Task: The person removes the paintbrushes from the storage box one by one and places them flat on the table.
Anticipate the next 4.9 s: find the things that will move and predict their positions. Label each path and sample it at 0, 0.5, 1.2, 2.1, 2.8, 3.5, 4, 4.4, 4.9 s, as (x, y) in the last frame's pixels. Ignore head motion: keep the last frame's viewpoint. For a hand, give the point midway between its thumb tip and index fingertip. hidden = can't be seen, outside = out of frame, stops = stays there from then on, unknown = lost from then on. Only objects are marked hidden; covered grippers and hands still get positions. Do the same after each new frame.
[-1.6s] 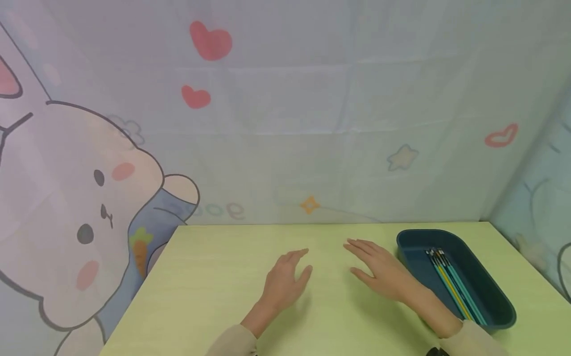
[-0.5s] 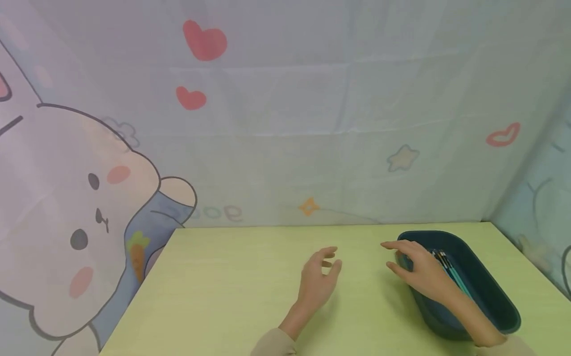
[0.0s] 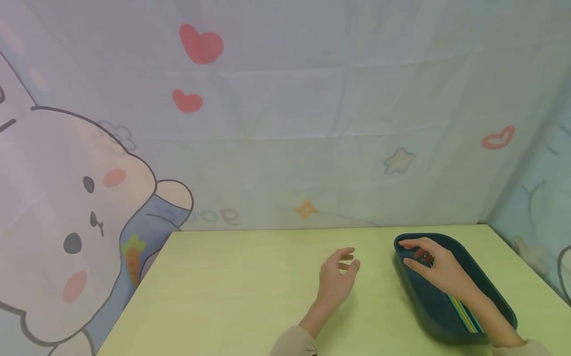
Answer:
dark blue storage box: (454, 287) (454, 287) (454, 287) (454, 287) (454, 287) (455, 284) (453, 284) (445, 287) (433, 287)
left hand: (351, 251) (368, 259) (385, 253) (391, 249) (392, 250) (394, 253) (393, 252) (386, 254) (376, 254)
right hand: (392, 248) (412, 246) (436, 244) (455, 242) (456, 247) (456, 251) (454, 253) (449, 253) (439, 253)

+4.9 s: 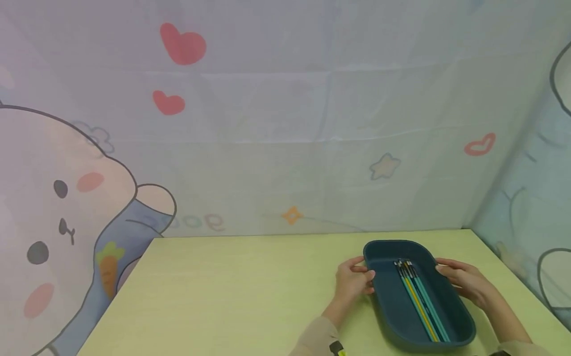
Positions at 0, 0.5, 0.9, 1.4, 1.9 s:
dark blue storage box: (418, 294) (405, 292) (395, 289) (386, 287) (383, 286)
left hand: (362, 259) (352, 258) (343, 257) (336, 256) (333, 255)
right hand: (424, 257) (413, 256) (403, 254) (394, 252) (391, 251)

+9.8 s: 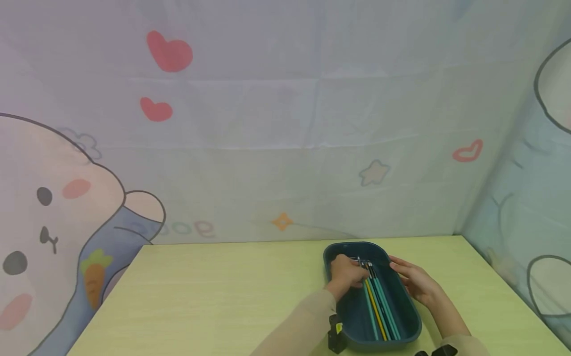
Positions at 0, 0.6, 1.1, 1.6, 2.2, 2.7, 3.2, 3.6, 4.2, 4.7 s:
teal paintbrush: (368, 301) (364, 293) (357, 289) (347, 290) (333, 291) (327, 294) (326, 298) (323, 301) stops
left hand: (357, 267) (353, 256) (347, 252) (337, 253) (323, 255) (318, 259) (316, 264) (314, 268) (315, 271) (314, 273)

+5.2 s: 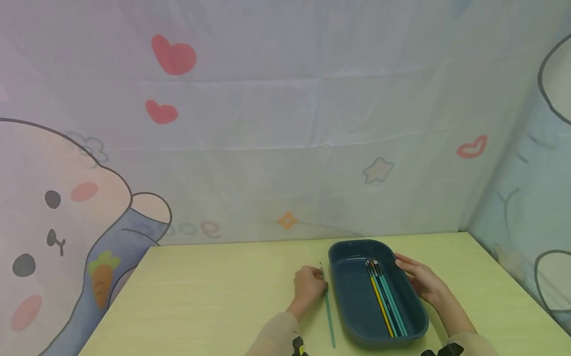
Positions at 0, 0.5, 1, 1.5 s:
left hand: (318, 272) (319, 272) (315, 269) (318, 260)

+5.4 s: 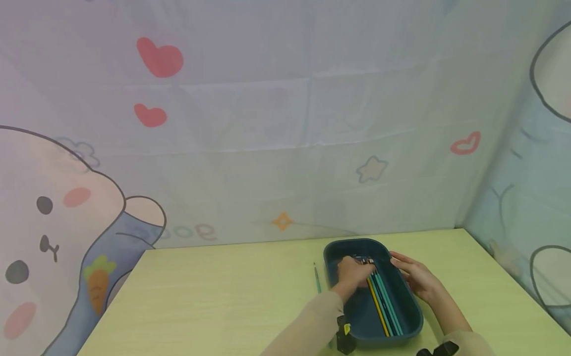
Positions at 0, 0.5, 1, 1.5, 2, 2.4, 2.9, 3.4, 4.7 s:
yellow paintbrush: (376, 298) (376, 298) (376, 298) (372, 299) (371, 299) (371, 298) (373, 295) (372, 292) (359, 283)
left hand: (362, 265) (362, 270) (361, 273) (359, 274) (359, 275) (360, 272) (361, 264) (360, 258) (348, 251)

